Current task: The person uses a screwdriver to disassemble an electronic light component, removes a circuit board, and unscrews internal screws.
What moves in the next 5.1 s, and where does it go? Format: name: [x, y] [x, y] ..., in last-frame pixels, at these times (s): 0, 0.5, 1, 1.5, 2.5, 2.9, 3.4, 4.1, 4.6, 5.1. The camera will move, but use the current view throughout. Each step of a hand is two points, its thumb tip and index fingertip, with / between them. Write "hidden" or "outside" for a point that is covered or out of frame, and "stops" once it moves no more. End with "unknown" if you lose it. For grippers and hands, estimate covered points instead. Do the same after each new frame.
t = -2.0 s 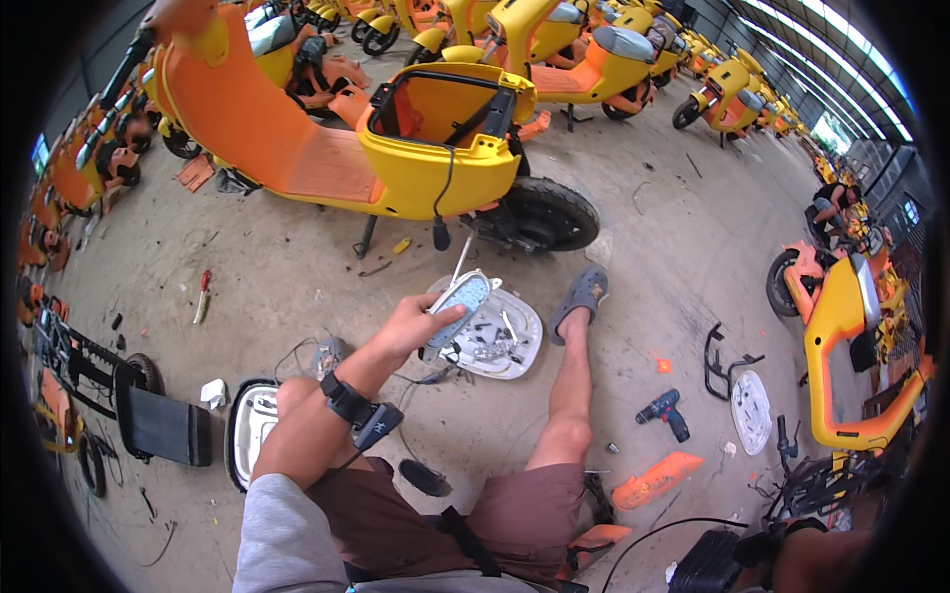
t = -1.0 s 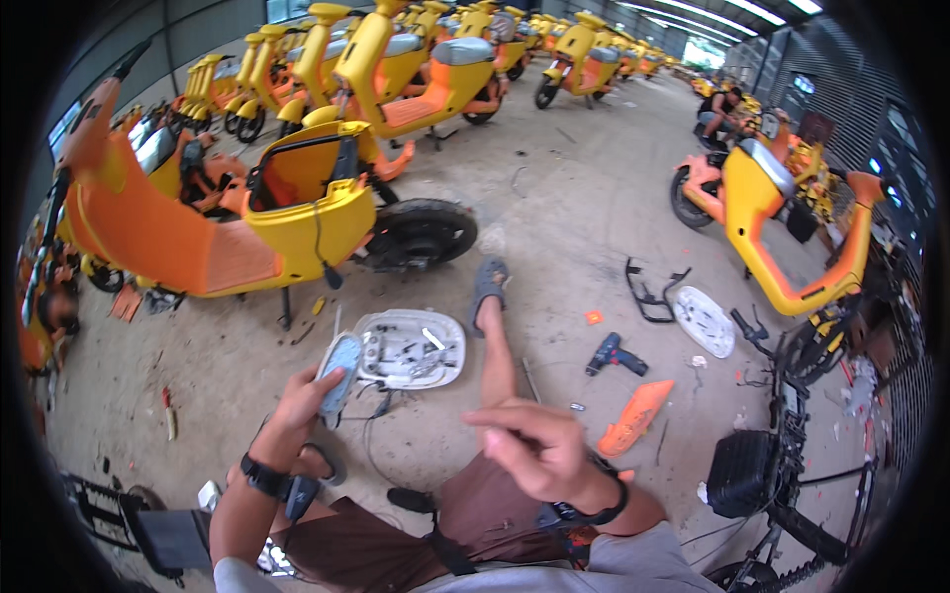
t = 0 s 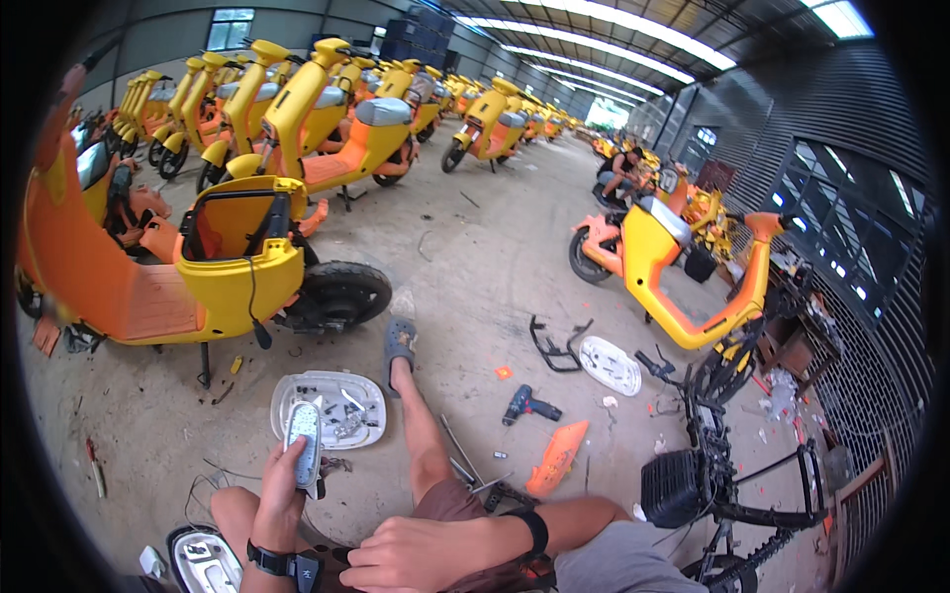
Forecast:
white oval light housing: [304, 443] [335, 466] [333, 472] [331, 392] [302, 380] [301, 385] [298, 389] [296, 389] [285, 399] [324, 390]
light blue LED circuit board: [303, 443] [335, 468] [333, 472] [332, 395] [304, 382] [303, 384] [299, 389] [300, 391] [289, 400] [328, 391]
black and red screwdriver: hidden hidden [339, 467] [349, 404] [378, 362] [391, 363] [399, 369] [374, 384] [403, 416] [432, 443]
left hand: [300, 438]/[311, 441] [335, 472]/[343, 463] [326, 468]/[339, 466] [326, 389]/[335, 391] [317, 416]/[304, 366] [313, 411]/[293, 376] [300, 396]/[290, 383] [303, 400]/[293, 388] [294, 410]/[285, 401] [330, 403]/[318, 385]
right hand: [373, 591]/[359, 579] [382, 483]/[375, 479] [343, 469]/[337, 477] [342, 410]/[328, 401] [395, 374]/[402, 344] [410, 373]/[429, 342] [424, 365]/[448, 335] [394, 411]/[417, 370] [408, 429]/[421, 401] [455, 387]/[452, 390]

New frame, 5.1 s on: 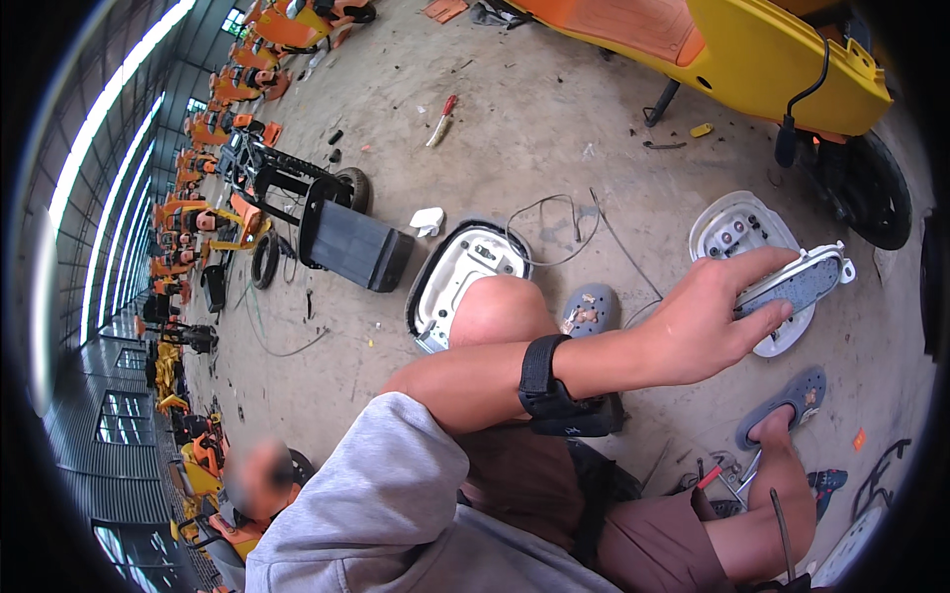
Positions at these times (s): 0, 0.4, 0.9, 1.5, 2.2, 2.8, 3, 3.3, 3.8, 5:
white oval light housing: [794, 280] [764, 238] [759, 239] [760, 238] [764, 246] [764, 252] [761, 257] [762, 255] [761, 245] hidden
light blue LED circuit board: [797, 288] [764, 241] [760, 243] [761, 241] [764, 249] [764, 254] [762, 260] [764, 257] [762, 247] hidden
black and red screwdriver: [782, 531] [853, 404] [845, 392] [835, 393] [829, 395] [828, 388] [821, 383] [812, 374] [810, 363] [870, 361]
left hand: [786, 310]/[789, 258] [769, 261]/[758, 219] [764, 258]/[754, 218] [762, 259]/[755, 218] [764, 266]/[758, 223] [765, 269]/[755, 226] [768, 274]/[756, 232] [766, 273]/[759, 234] [764, 267]/[757, 227] [686, 379]/[695, 361]

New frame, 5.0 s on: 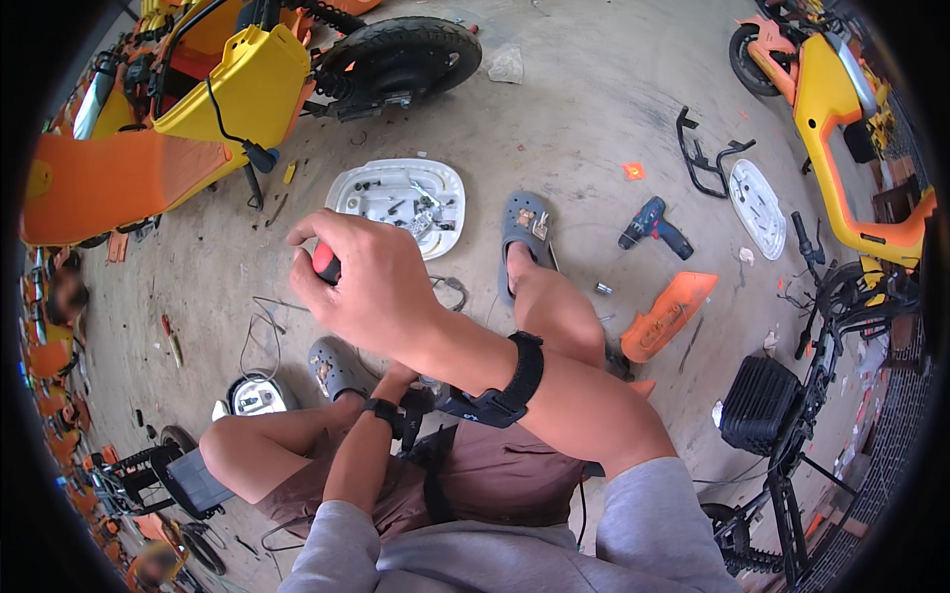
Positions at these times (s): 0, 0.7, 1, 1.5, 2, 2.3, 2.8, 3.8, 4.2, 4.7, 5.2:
white oval light housing: hidden [351, 306] [221, 295] [155, 311] [170, 321] [169, 312] [166, 316] [166, 331] [168, 333] [186, 323] [213, 300]
light blue LED circuit board: hidden [351, 306] [221, 295] [155, 310] [170, 321] [169, 312] [166, 316] [166, 330] [169, 334] [187, 322] [221, 299]
black and red screwdriver: [327, 262] [349, 260] [344, 266] [315, 321] [367, 323] [416, 288] [400, 289] [378, 305] [305, 307] [274, 307] [278, 341]
left hand: [437, 340]/[432, 321] [343, 304]/[354, 288] [206, 298]/[220, 266] [144, 318]/[150, 293] [158, 330]/[166, 301] [163, 319]/[165, 296] [158, 325]/[162, 301] [154, 340]/[164, 309] [150, 346]/[161, 306] [191, 355]/[182, 295] [230, 350]/[210, 277]
right hand: [300, 259]/[304, 245] [310, 261]/[308, 239] [315, 265]/[312, 218] [295, 286]/[294, 238] [354, 309]/[368, 300] [417, 296]/[417, 280] [405, 294]/[397, 282] [383, 305]/[375, 299] [303, 308]/[300, 274] [235, 240]/[243, 241] [229, 298]/[239, 288]

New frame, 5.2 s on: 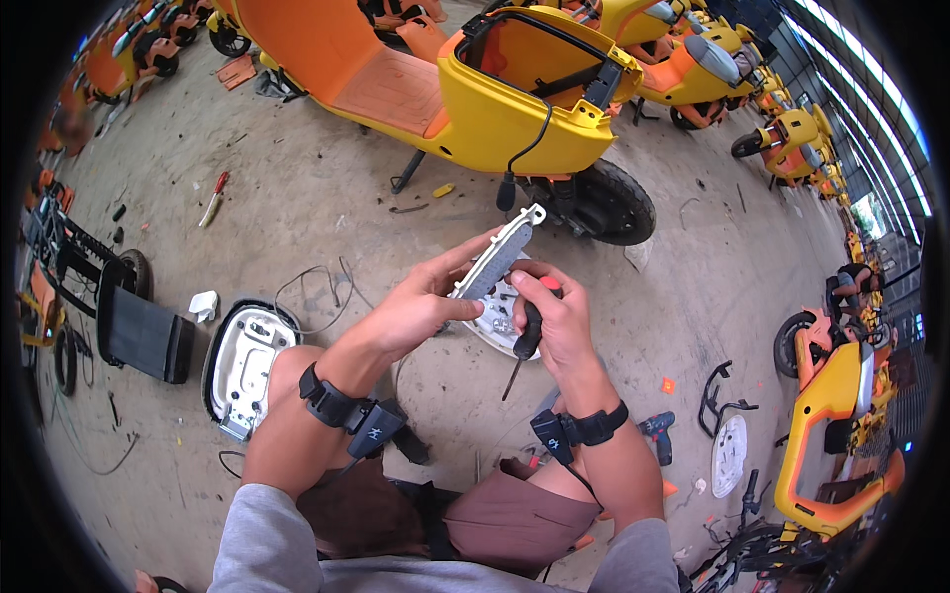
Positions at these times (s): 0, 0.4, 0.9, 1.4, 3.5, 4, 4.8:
white oval light housing: [494, 258] [517, 242] [515, 245] [498, 277] [499, 283] stops
light blue LED circuit board: [499, 264] [525, 261] [519, 275] [500, 283] stops
left hand: [481, 310]/[494, 236] [503, 293]/[508, 220] [495, 284]/[501, 244] [509, 295]/[500, 258] [501, 286]/[495, 277] [500, 287]/[503, 271] [492, 297]/[499, 272]
right hand: [516, 272]/[511, 269] [531, 271]/[530, 267] [537, 281]/[535, 275] [514, 289]/[517, 285] [516, 278]/[504, 300] [526, 276]/[511, 292] [525, 277]/[511, 289]

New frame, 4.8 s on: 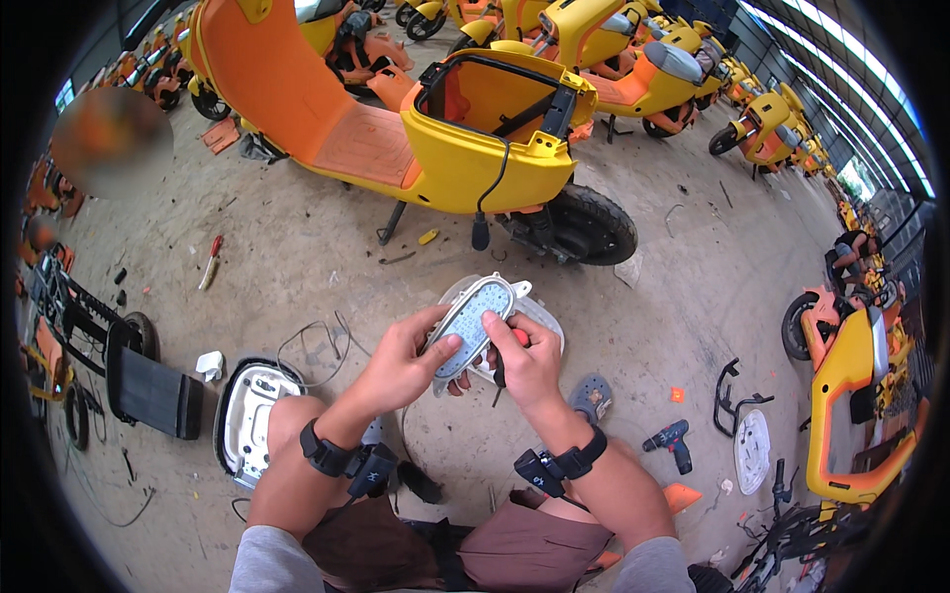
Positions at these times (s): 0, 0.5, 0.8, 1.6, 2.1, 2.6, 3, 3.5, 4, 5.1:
white oval light housing: [471, 326] [471, 327] [469, 332] [388, 272] [356, 274] [385, 273] [458, 318] [475, 310] [469, 323] [476, 318]
light blue LED circuit board: [472, 328] [473, 328] [471, 334] [389, 274] [355, 277] [386, 275] [460, 321] [481, 311] hidden hidden
black and red screwdriver: [503, 369] [499, 374] [498, 377] [527, 335] [538, 332] [550, 328] [525, 395] [542, 343] [539, 347] [522, 377]
chrome reflector insert: hidden hidden hidden [506, 354] [506, 354] [502, 311] [474, 371] [473, 343] [480, 330] [481, 325]
left hand: [460, 338]/[468, 314] [456, 337]/[465, 315] [463, 340]/[466, 317] [381, 276]/[387, 265] [347, 275]/[345, 272] [377, 279]/[381, 266] [449, 319]/[454, 302] [461, 326]/[474, 318] [478, 347]/[476, 326] [480, 325]/[479, 316]
right hand: [489, 315]/[481, 329] [485, 321]/[477, 330] [487, 324]/[478, 336] [517, 334]/[522, 330] [525, 353]/[529, 359] [522, 300]/[522, 300] [512, 342]/[504, 324] [505, 327]/[511, 307] [499, 327]/[518, 299] [502, 325]/[517, 315]

